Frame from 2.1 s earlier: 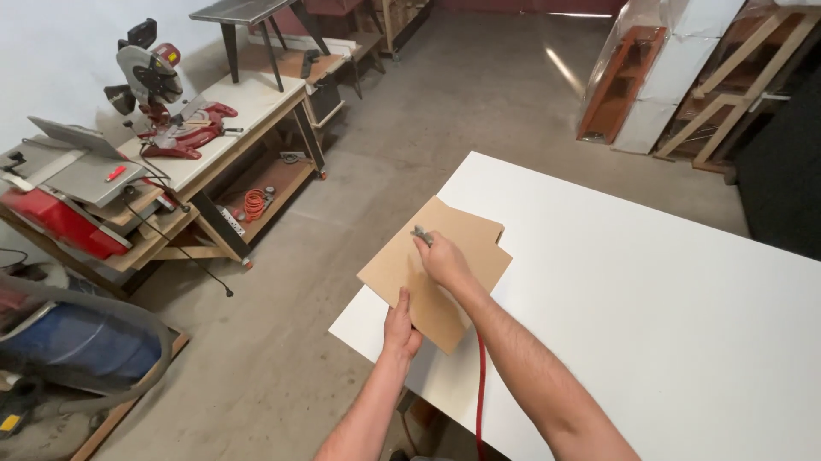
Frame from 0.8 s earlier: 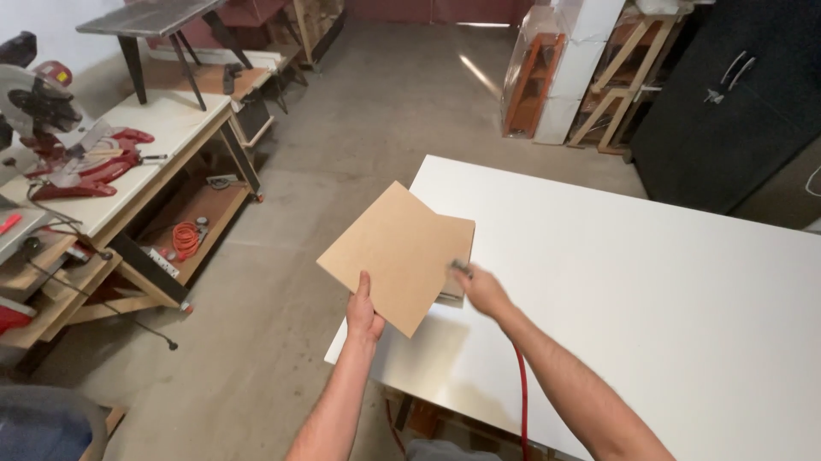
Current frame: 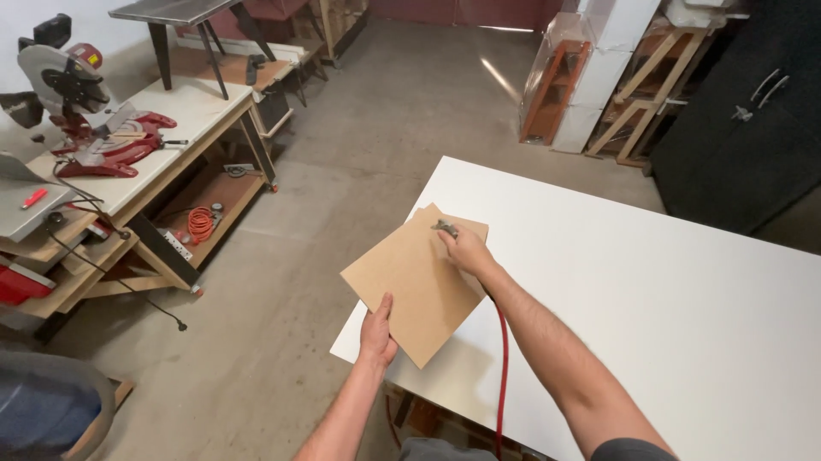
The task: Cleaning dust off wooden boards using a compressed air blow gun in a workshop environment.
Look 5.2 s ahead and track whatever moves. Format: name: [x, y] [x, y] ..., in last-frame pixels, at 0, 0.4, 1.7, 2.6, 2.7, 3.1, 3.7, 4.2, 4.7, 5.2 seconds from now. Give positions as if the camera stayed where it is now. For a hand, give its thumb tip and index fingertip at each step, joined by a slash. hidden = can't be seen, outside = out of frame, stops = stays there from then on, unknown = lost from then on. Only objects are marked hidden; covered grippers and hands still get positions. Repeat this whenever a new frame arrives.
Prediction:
square MDF board: [417, 283] [429, 283] [406, 240] [377, 223] [379, 227] [384, 236] [401, 260] [396, 265] [395, 259] [386, 249]
air blow gun with red hose: [446, 229] [398, 253] [493, 256] [418, 282] [430, 261] [413, 244] [390, 217] [404, 206] [426, 216] [451, 227]
left hand: [388, 293]/[385, 286] [400, 289]/[396, 284] [386, 253]/[381, 251] [371, 248]/[381, 232] [372, 249]/[383, 230] [378, 259]/[391, 239] [384, 277]/[401, 260] [383, 283]/[400, 266] [380, 280]/[394, 263] [373, 272]/[387, 256]
right hand: [442, 219]/[448, 228] [391, 257]/[400, 263] [485, 256]/[486, 274] [410, 285]/[421, 307] [421, 264]/[426, 288] [405, 247]/[408, 262] [381, 218]/[388, 234] [395, 210]/[405, 225] [418, 220]/[425, 234] [444, 229]/[448, 245]

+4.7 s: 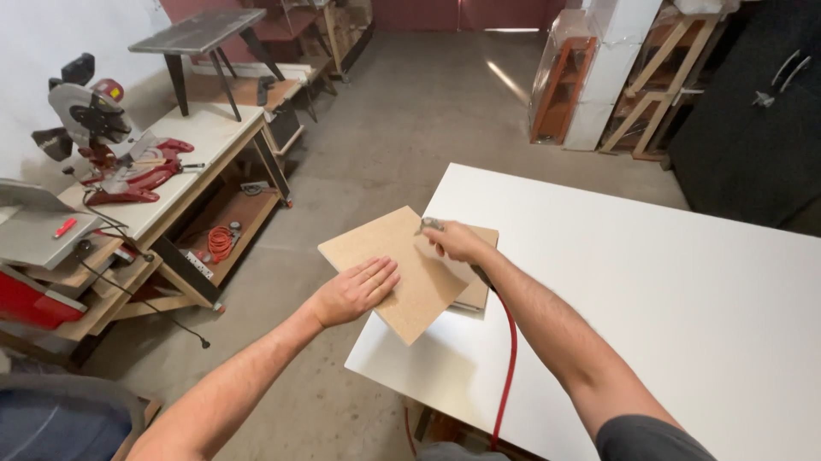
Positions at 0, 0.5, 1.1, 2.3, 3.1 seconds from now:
square MDF board: [400, 271] [391, 262] [384, 256] [401, 292] [388, 265]
air blow gun with red hose: [432, 227] [458, 237] [470, 266] [423, 223] [460, 292]
left hand: [386, 293]/[399, 276] [379, 285]/[392, 269] [371, 278]/[383, 260] [381, 311]/[394, 297] [368, 282]/[380, 271]
right hand: [425, 231]/[433, 245] [451, 239]/[456, 255] [463, 269]/[469, 284] [415, 226]/[421, 240] [445, 292]/[458, 309]

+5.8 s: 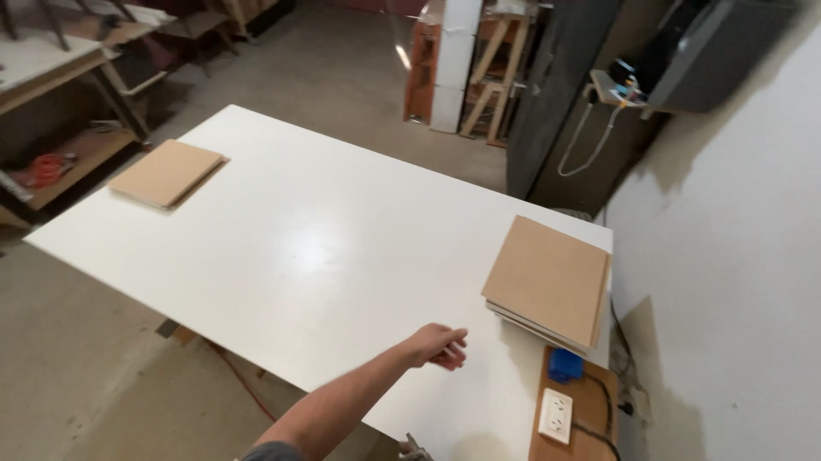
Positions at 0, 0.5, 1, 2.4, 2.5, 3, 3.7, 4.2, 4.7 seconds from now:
square MDF board: [167, 172] [167, 172] [167, 172] [151, 175] [153, 177] [166, 192] [157, 182] [120, 160] [93, 162]
air blow gun with red hose: hidden [333, 433] [177, 361] [172, 211] [174, 214] [144, 214] [107, 206] [124, 200] [158, 159]

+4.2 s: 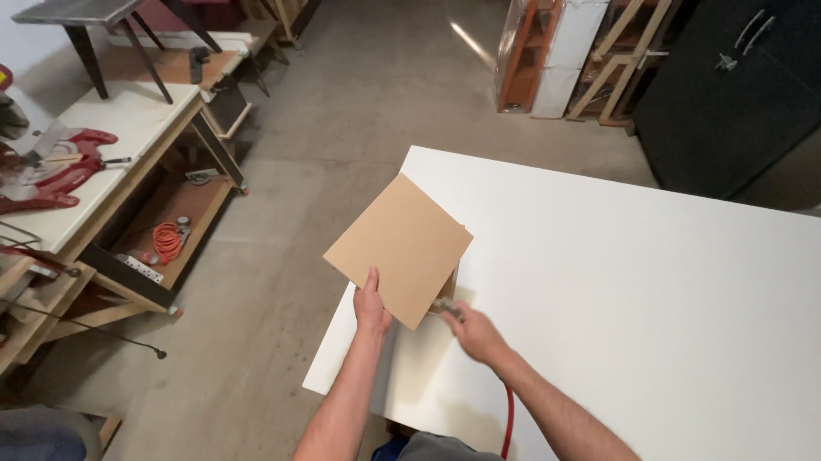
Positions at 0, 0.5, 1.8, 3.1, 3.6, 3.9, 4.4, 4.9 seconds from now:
square MDF board: [399, 251] [396, 265] [374, 289] [374, 257] [396, 273] [398, 291] [371, 274] [359, 225]
air blow gun with red hose: [450, 309] [474, 247] [376, 239] [416, 296] [365, 284] [361, 252] [437, 301] [462, 306]
left hand: [371, 267]/[372, 266] [365, 279]/[367, 279] [324, 295]/[351, 289] [315, 267]/[345, 264] [329, 290]/[362, 282] [351, 296]/[365, 294] [354, 284]/[346, 282] [362, 248]/[374, 240]
right hand: [448, 305]/[455, 314] [455, 255]/[459, 260] [369, 239]/[381, 247] [399, 310]/[412, 321] [356, 288]/[368, 295] [353, 257]/[365, 262] [435, 290]/[444, 304] [455, 303]/[458, 323]

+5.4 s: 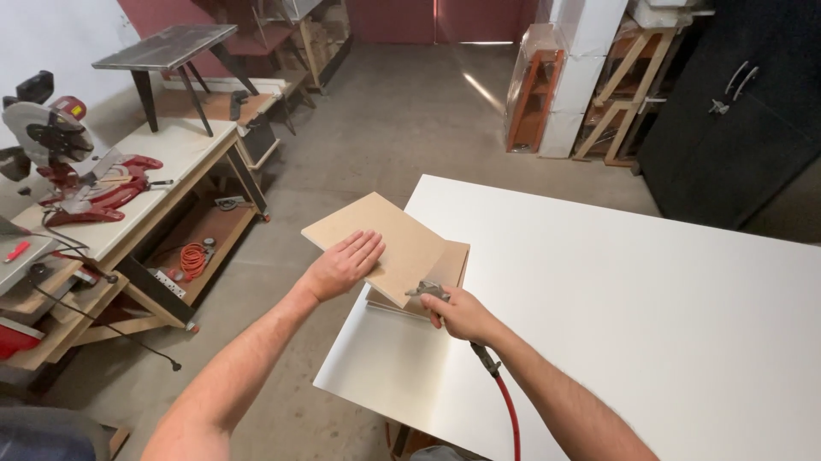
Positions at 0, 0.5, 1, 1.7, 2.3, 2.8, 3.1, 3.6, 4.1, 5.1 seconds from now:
square MDF board: [380, 246] [378, 257] [376, 273] [348, 257] [353, 273] [361, 286] [359, 292] [347, 280] [352, 266] [334, 244]
air blow gun with red hose: [431, 292] [409, 234] [363, 229] [417, 246] [407, 246] [395, 225] [359, 230] [372, 260] [400, 294] [428, 426]
left hand: [374, 260]/[383, 241] [375, 275]/[386, 258] [363, 291]/[377, 275] [338, 277]/[347, 264] [343, 288]/[351, 278] [348, 304]/[357, 294] [347, 305]/[358, 295] [340, 293]/[348, 274] [345, 281]/[352, 263] [316, 287]/[308, 284]
right hand: [425, 288]/[434, 311] [401, 239]/[407, 254] [359, 234]/[371, 247] [416, 252]/[425, 265] [400, 251]/[408, 266] [392, 230]/[402, 246] [354, 236]/[366, 250] [365, 262]/[377, 275] [390, 303]/[398, 316] [432, 420]/[442, 420]

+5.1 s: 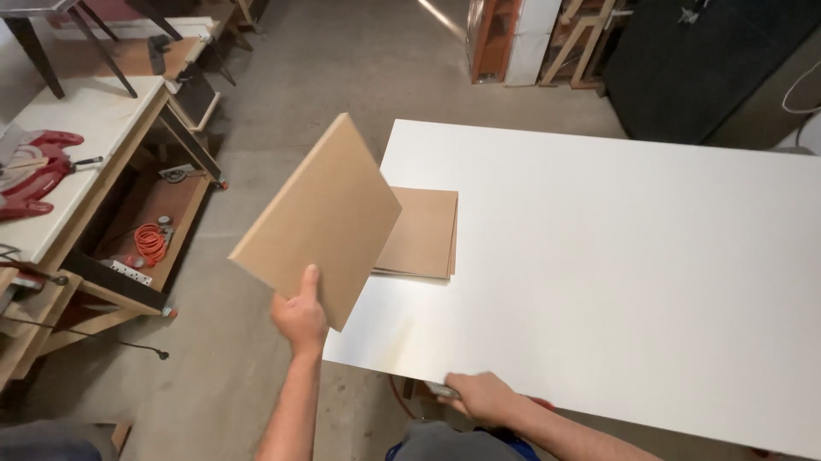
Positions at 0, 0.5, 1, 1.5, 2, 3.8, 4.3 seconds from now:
square MDF board: [321, 224] [297, 322] [334, 359] [396, 450] outside outside outside
air blow gun with red hose: [443, 389] [442, 378] [695, 292] [430, 321] [668, 428] hidden outside
left hand: [310, 274]/[299, 271] [270, 360]/[268, 365] [314, 402]/[310, 415] outside outside outside outside
right hand: [446, 384]/[454, 381] [447, 381]/[456, 380] [683, 287]/[685, 299] [434, 318]/[444, 318] [676, 437]/[672, 438] unknown

